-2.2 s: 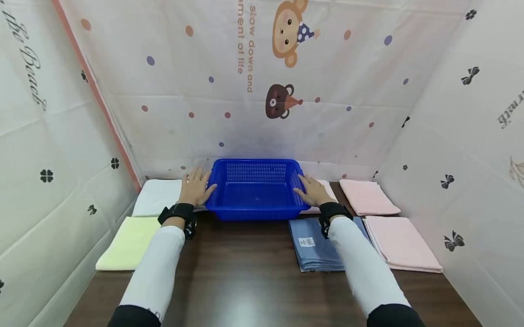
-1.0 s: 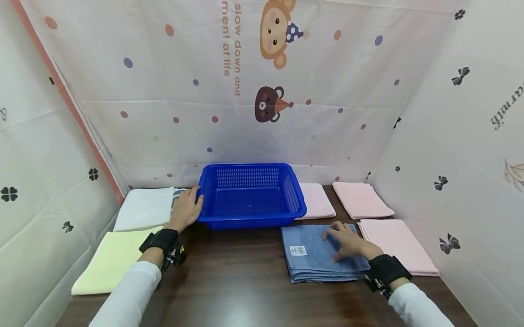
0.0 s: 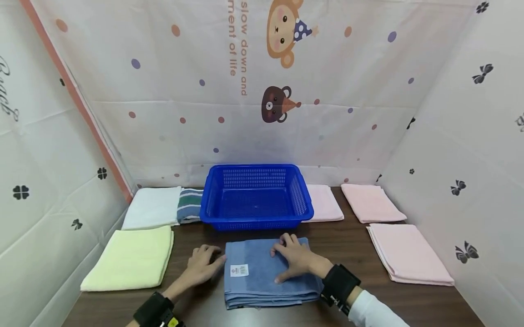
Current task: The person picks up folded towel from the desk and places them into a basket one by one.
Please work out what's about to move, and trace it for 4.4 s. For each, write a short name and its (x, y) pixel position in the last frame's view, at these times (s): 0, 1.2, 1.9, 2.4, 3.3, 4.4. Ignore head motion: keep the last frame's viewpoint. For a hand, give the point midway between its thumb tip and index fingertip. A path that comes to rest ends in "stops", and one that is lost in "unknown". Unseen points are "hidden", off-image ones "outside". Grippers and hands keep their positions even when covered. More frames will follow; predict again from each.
folded blue towel: (271, 271) (258, 277) (259, 273) (253, 225) (254, 181) (251, 202)
left hand: (223, 257) (216, 267) (218, 263) (212, 214) (223, 173) (226, 190)
right hand: (277, 273) (291, 266) (293, 259) (296, 214) (283, 182) (276, 194)

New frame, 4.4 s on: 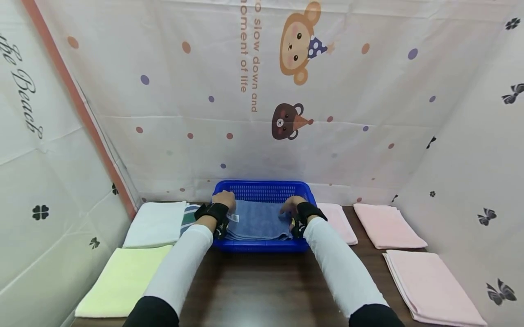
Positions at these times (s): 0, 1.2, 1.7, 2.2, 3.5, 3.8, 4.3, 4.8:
folded pink towel: (432, 286) (432, 286) (432, 286) (421, 305) (313, 304) (295, 310) (271, 315) (267, 316)
left hand: (232, 207) (213, 204) (212, 205) (211, 205) (216, 265) (241, 291) (235, 303) (243, 300)
right hand: (286, 214) (315, 207) (412, 245) (406, 279) (335, 277) (312, 291) (296, 299) (291, 297)

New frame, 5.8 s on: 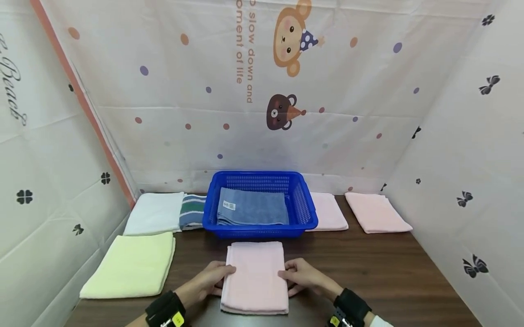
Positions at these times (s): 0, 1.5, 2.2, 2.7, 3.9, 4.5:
folded pink towel: (255, 277) (263, 197) (269, 206) (272, 206) stops
left hand: (236, 275) (243, 190) (254, 210) (257, 212) unknown
right hand: (280, 280) (288, 195) (293, 203) (296, 204) (304, 198) (307, 196)

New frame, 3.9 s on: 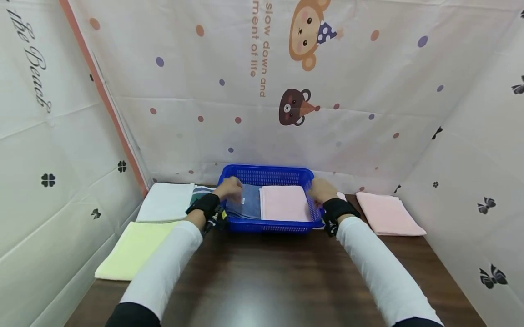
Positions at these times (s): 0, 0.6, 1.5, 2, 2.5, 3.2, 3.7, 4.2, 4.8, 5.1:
folded pink towel: (341, 197) (341, 197) (330, 215) (334, 247) (324, 273) (298, 274) (276, 275) (269, 273) (261, 274) (256, 278)
right hand: (314, 196) (317, 194) (338, 227) (350, 262) (343, 289) (312, 290) (290, 290) (284, 277) (289, 284) (285, 287)

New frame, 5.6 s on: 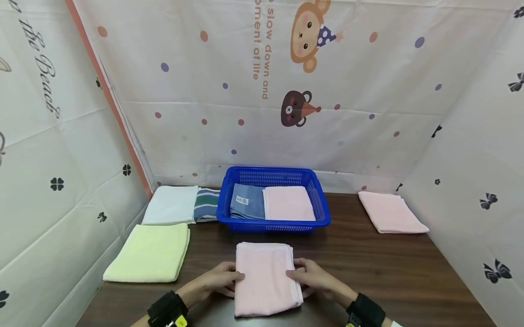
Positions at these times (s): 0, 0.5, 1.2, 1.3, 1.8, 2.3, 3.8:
folded pink towel: (266, 279) (266, 279) (266, 276) (266, 276) (264, 258) (258, 188) (251, 201)
left hand: (246, 281) (247, 280) (246, 273) (246, 271) (239, 243) (239, 185) (226, 187)
right hand: (291, 273) (285, 279) (294, 270) (293, 268) (292, 245) (281, 189) (307, 188)

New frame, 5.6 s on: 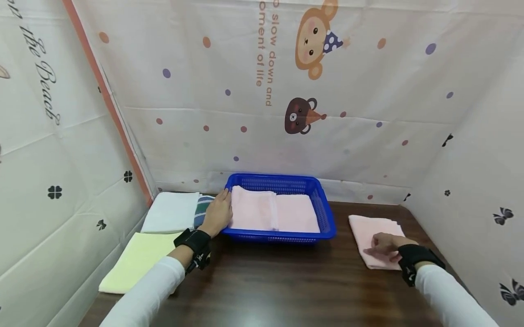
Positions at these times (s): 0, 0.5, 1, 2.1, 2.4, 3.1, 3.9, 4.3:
folded pink towel: (379, 241) (367, 267) (366, 273) (292, 284) (273, 284) (270, 290) (270, 291) (276, 274)
left hand: (231, 200) (231, 199) (231, 199) (235, 267) (251, 284) (248, 288) (248, 288) (252, 262)
right hand: (375, 254) (363, 272) (381, 265) (313, 288) (294, 288) (295, 293) (296, 286) (304, 257)

